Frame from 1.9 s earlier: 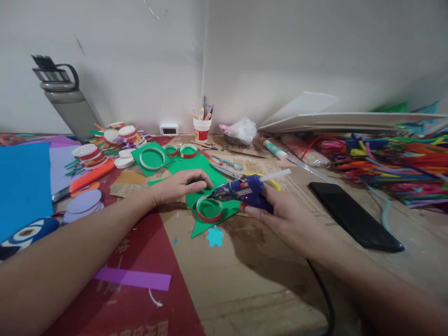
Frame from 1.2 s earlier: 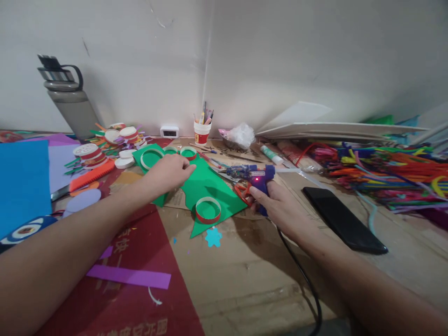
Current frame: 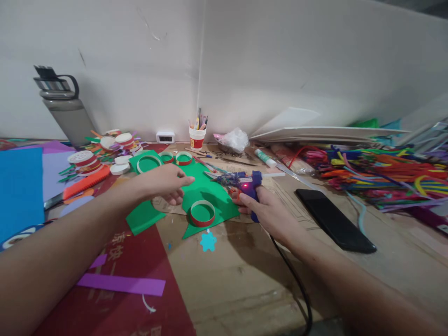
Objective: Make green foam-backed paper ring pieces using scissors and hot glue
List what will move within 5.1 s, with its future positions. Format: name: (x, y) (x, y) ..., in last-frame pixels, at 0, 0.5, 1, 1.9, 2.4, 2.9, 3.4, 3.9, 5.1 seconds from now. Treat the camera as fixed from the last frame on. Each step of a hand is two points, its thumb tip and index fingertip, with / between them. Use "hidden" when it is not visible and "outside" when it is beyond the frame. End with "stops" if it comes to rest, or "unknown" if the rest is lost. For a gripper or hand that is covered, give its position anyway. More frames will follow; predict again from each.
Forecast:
blue hot glue gun: (246, 184) (248, 185) (247, 185) (247, 183) (250, 175) (252, 170) (263, 162) (277, 161) (245, 185)
large green foam sheet: (204, 189) (204, 189) (204, 189) (199, 194) (199, 170) (210, 173) (237, 141) (228, 144) (229, 126)
red and white paper ring: (202, 213) (202, 213) (202, 213) (209, 223) (214, 218) (227, 214) (224, 189) (217, 182) (222, 178)
left hand: (198, 181)/(189, 190) (191, 179)/(183, 190) (182, 171)/(175, 177) (178, 171)/(174, 168) (181, 144)/(175, 148) (167, 131)/(186, 143) (209, 182)/(212, 167) (204, 180)/(205, 171) (207, 181)/(204, 169)
right hand: (238, 193)/(236, 193) (238, 194)/(238, 194) (239, 193)/(237, 192) (238, 191)/(237, 191) (244, 187)/(240, 178) (247, 182)/(242, 175) (258, 173)/(252, 166) (264, 175)/(265, 166) (239, 198)/(234, 187)

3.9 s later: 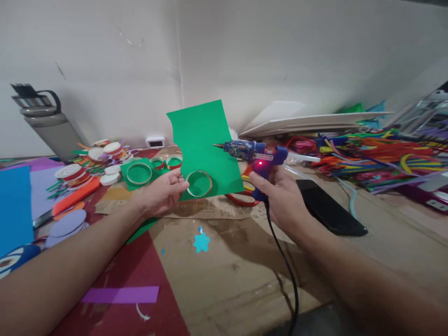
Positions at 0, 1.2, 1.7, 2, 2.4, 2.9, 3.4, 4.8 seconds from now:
blue hot glue gun: (259, 157) (231, 183) (229, 187) (228, 190) (229, 187) (227, 191) (232, 186) (226, 189)
large green foam sheet: (204, 146) (203, 128) (200, 125) (198, 122) (205, 129) (200, 128) (189, 143) (183, 150)
red and white paper ring: (199, 184) (203, 180) (202, 179) (202, 179) (204, 181) (201, 178) (195, 173) (198, 182)
right hand: (248, 172)/(249, 162) (226, 197)/(222, 186) (226, 199)/(220, 188) (227, 201)/(222, 193) (227, 198)/(220, 185) (229, 203)/(223, 197) (231, 196)/(224, 189) (232, 200)/(222, 189)

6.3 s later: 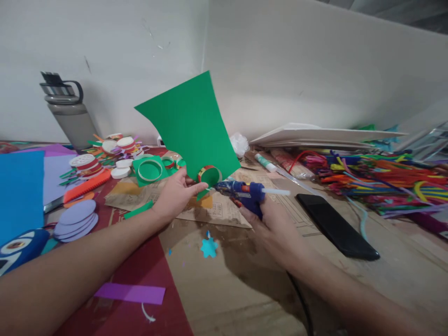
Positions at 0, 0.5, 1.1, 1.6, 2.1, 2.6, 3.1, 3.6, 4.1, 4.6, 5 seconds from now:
blue hot glue gun: (245, 192) (251, 187) (278, 177) (280, 174) (274, 176) (263, 179) (276, 184) stops
large green foam sheet: (193, 126) (179, 130) (182, 135) (179, 135) (178, 134) (180, 131) (171, 131) (160, 116) (174, 123) (165, 120) (166, 127)
red and white paper ring: (209, 177) (202, 170) (197, 165) (195, 166) (194, 165) (195, 167) (188, 158) (182, 148) (187, 155) (193, 153) (196, 154)
scissors with red and yellow handles: (258, 187) (258, 187) (258, 187) (258, 187) (258, 187) (258, 187) (237, 191) (247, 169) (257, 181) (240, 193) (241, 194)
left hand: (208, 185)/(195, 176) (202, 173)/(191, 169) (196, 167)/(188, 162) (195, 168)/(187, 163) (194, 168)/(186, 164) (195, 169)/(188, 163) (187, 160)/(177, 160) (181, 152)/(171, 152) (184, 156)/(175, 153) (192, 158)/(172, 159) (193, 159)/(175, 163)
right hand: (241, 205)/(237, 198) (244, 197)/(244, 197) (264, 181)/(265, 183) (265, 180)/(267, 181) (263, 180)/(267, 184) (258, 183)/(258, 182) (246, 199)/(244, 186) (232, 187)/(233, 168) (239, 180)/(241, 177) (225, 196)/(226, 188) (225, 194)/(224, 187)

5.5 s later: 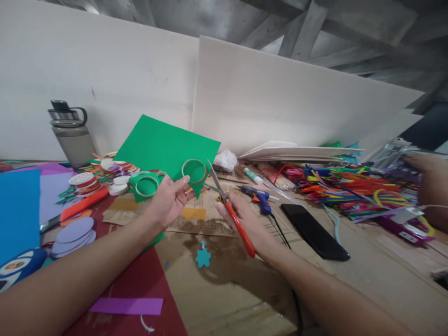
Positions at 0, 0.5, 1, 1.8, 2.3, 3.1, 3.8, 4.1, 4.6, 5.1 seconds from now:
large green foam sheet: (167, 149) (171, 149) (172, 150) (175, 152) (178, 149) (184, 150) (191, 154) (192, 156) (196, 151) (198, 151)
red and white paper ring: (194, 172) (201, 175) (200, 175) (198, 177) (197, 179) (199, 182) (196, 184) stops
left hand: (193, 177)/(179, 180) (198, 181)/(180, 183) (197, 181)/(179, 185) (195, 181)/(178, 185) (195, 183)/(176, 184) (195, 185)/(177, 184) (191, 178)/(181, 178) (199, 184)/(187, 177) (203, 185)/(198, 171) (200, 187)/(196, 168)

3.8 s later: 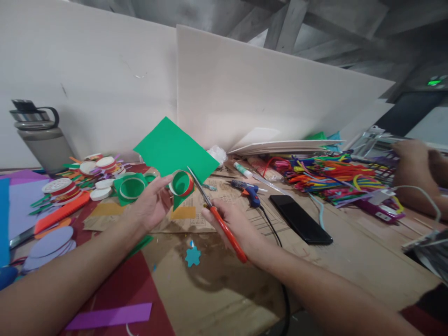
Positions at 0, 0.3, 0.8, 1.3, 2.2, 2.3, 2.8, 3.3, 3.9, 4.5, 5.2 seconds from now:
large green foam sheet: (174, 153) (175, 155) (179, 150) (181, 150) (184, 151) (184, 152) (187, 150) (197, 144) (205, 137) (219, 139) (219, 138)
red and white paper ring: (181, 184) (181, 185) (180, 186) (179, 185) (173, 189) (173, 190) (174, 192) (178, 182) (182, 175) (186, 178) (188, 181)
scissors with red and yellow handles: (214, 211) (213, 211) (213, 210) (214, 211) (213, 214) (213, 214) (214, 216) (216, 212) (218, 208) (220, 205) (221, 205)
left hand: (176, 178)/(165, 178) (184, 183)/(172, 177) (187, 185)/(182, 170) (185, 186)/(180, 167) (178, 194)/(179, 171) (179, 193)/(179, 173) (175, 190)/(177, 169) (175, 174)/(175, 162) (176, 177)/(173, 166) (181, 181)/(181, 170) (184, 183)/(181, 174)
right hand: (201, 211)/(211, 219) (201, 211)/(209, 220) (201, 212)/(209, 220) (202, 213)/(211, 222) (200, 218)/(214, 227) stops

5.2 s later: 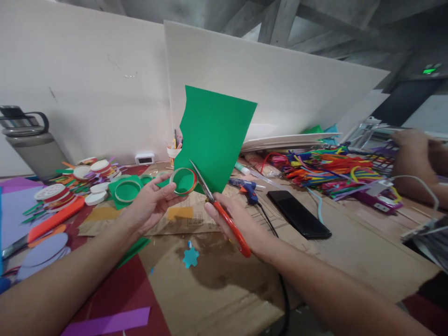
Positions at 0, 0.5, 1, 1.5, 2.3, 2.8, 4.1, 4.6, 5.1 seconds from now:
large green foam sheet: (212, 136) (216, 137) (228, 145) (225, 148) (231, 165) (232, 168) (217, 194) stops
red and white paper ring: (183, 181) (183, 182) (179, 181) (181, 181) (179, 183) (180, 184) (170, 187) (174, 199) (170, 203)
scissors with red and yellow handles: (216, 204) (216, 205) (214, 207) (214, 207) (214, 209) (213, 208) (216, 206) (213, 211) (212, 216)
left hand: (178, 183)/(175, 175) (178, 182)/(176, 173) (170, 176)/(173, 172) (171, 178)/(172, 178) (166, 174)/(172, 175) (181, 183)/(175, 182) (172, 180)/(173, 174) (182, 195)/(185, 189) (181, 202)/(187, 194)
right hand: (202, 210)/(214, 214) (201, 210)/(216, 216) (201, 211)/(215, 217) (204, 209)/(216, 217) (202, 210)/(215, 219) (202, 210)/(215, 218) (204, 210)/(218, 217) (201, 218)/(215, 221) (199, 222)/(216, 228)

